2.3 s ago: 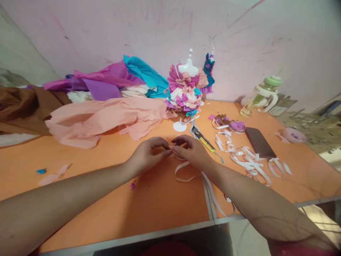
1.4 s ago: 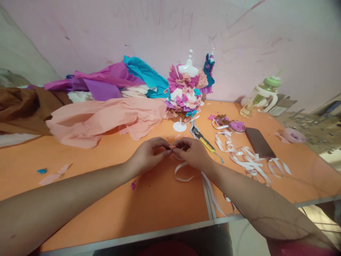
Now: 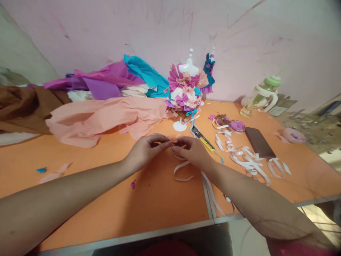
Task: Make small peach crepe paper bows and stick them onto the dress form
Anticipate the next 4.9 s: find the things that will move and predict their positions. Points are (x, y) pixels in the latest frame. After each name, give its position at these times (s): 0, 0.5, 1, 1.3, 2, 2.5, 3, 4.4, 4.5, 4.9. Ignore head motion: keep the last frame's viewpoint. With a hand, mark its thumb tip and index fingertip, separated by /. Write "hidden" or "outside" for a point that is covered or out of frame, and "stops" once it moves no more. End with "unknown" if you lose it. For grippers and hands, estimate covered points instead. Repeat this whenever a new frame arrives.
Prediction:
yellow and black thread snips: (204, 140) (204, 140) (204, 140) (204, 140) (204, 140) (204, 140) (201, 136) (174, 144) stops
left hand: (172, 143)/(171, 144) (173, 150)/(174, 147) (172, 150)/(170, 150) (173, 151)/(171, 148) (172, 147)/(170, 146) (170, 143)/(169, 141) stops
right hand: (173, 148)/(173, 146) (176, 147)/(177, 148) (175, 146)/(174, 146) (174, 148)/(174, 149) (173, 149)/(174, 149) (181, 141)/(180, 136) (203, 140)/(207, 140) (173, 145)/(177, 149) (173, 146)/(177, 152) (173, 145)/(178, 153)

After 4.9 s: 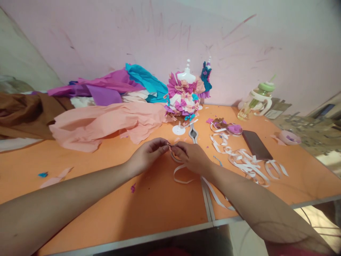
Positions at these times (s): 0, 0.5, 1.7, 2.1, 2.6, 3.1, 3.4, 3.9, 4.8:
yellow and black thread snips: (174, 146) (175, 148) (212, 156) stops
left hand: (169, 147)/(170, 146) (171, 148)/(170, 150) (173, 153)/(171, 153) (172, 150)/(170, 150) (170, 147)/(170, 140) (171, 151)/(170, 153) (173, 155)/(171, 156) (174, 154)/(171, 157) (171, 148)/(169, 145)
right hand: (172, 148)/(177, 156) (174, 151)/(176, 154) (171, 152)/(172, 150) (173, 151)/(174, 150) (174, 151)/(178, 144) (174, 152)/(173, 149) (175, 154)/(173, 154) (178, 149)/(178, 154) (176, 149)/(174, 148)

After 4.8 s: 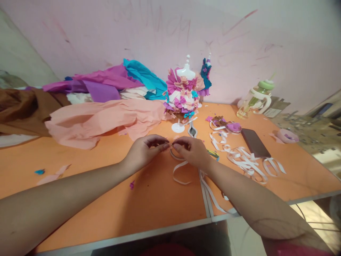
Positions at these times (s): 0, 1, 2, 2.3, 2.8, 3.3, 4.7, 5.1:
small peach crepe paper bow: (170, 144) (174, 163) (165, 141) (166, 142) (164, 138) (165, 142) (170, 146) (172, 147)
yellow and black thread snips: (212, 154) hidden (211, 161) (204, 147) (191, 135) (189, 143) (182, 142) (180, 148)
left hand: (170, 146)/(168, 143) (165, 159)/(169, 162) (164, 143)/(164, 144) (164, 143)/(165, 144) (162, 140)/(162, 141) (164, 142)/(164, 144) (167, 147)/(167, 148) (171, 150)/(170, 148)
right hand: (175, 146)/(173, 145) (197, 137)/(201, 134) (204, 143)/(211, 146) (203, 149)/(208, 148) (189, 137)/(191, 129) (186, 134)/(184, 144) (182, 145)/(183, 137) (177, 151)/(177, 142)

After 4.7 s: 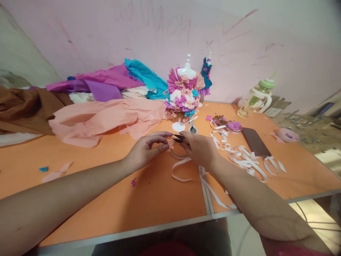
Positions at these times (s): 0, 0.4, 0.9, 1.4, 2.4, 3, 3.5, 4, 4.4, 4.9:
small peach crepe paper bow: (170, 144) (173, 146) (165, 135) (168, 138) (170, 140) (172, 142) (173, 145) (175, 143) (173, 144) (172, 145)
yellow and black thread snips: (183, 140) (180, 146) (183, 138) (176, 142) (177, 142) (194, 142) (208, 142) stops
left hand: (168, 145)/(168, 146) (172, 148)/(171, 146) (163, 135)/(162, 135) (167, 139)/(167, 138) (169, 141)/(169, 141) (170, 143)/(169, 143) (173, 149)/(173, 147) (171, 150)/(173, 144) (169, 146)/(170, 146) (171, 146)/(171, 148)
right hand: (182, 143)/(183, 135) (178, 149)/(177, 141) (181, 142)/(183, 137) (178, 140)/(176, 147) (175, 142)/(176, 148) (184, 139)/(184, 137) (176, 147)/(174, 147) (177, 144)/(176, 144) (177, 144)/(174, 144) (174, 147)/(174, 148)

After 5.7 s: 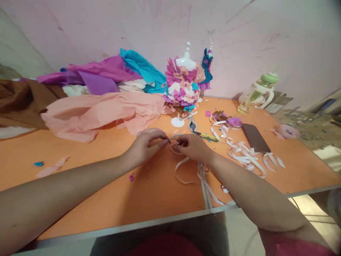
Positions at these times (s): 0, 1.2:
small peach crepe paper bow: (173, 143) (192, 107)
left hand: (169, 143)/(169, 143) (172, 154)/(181, 145)
right hand: (174, 147)/(175, 149) (190, 107)/(191, 108)

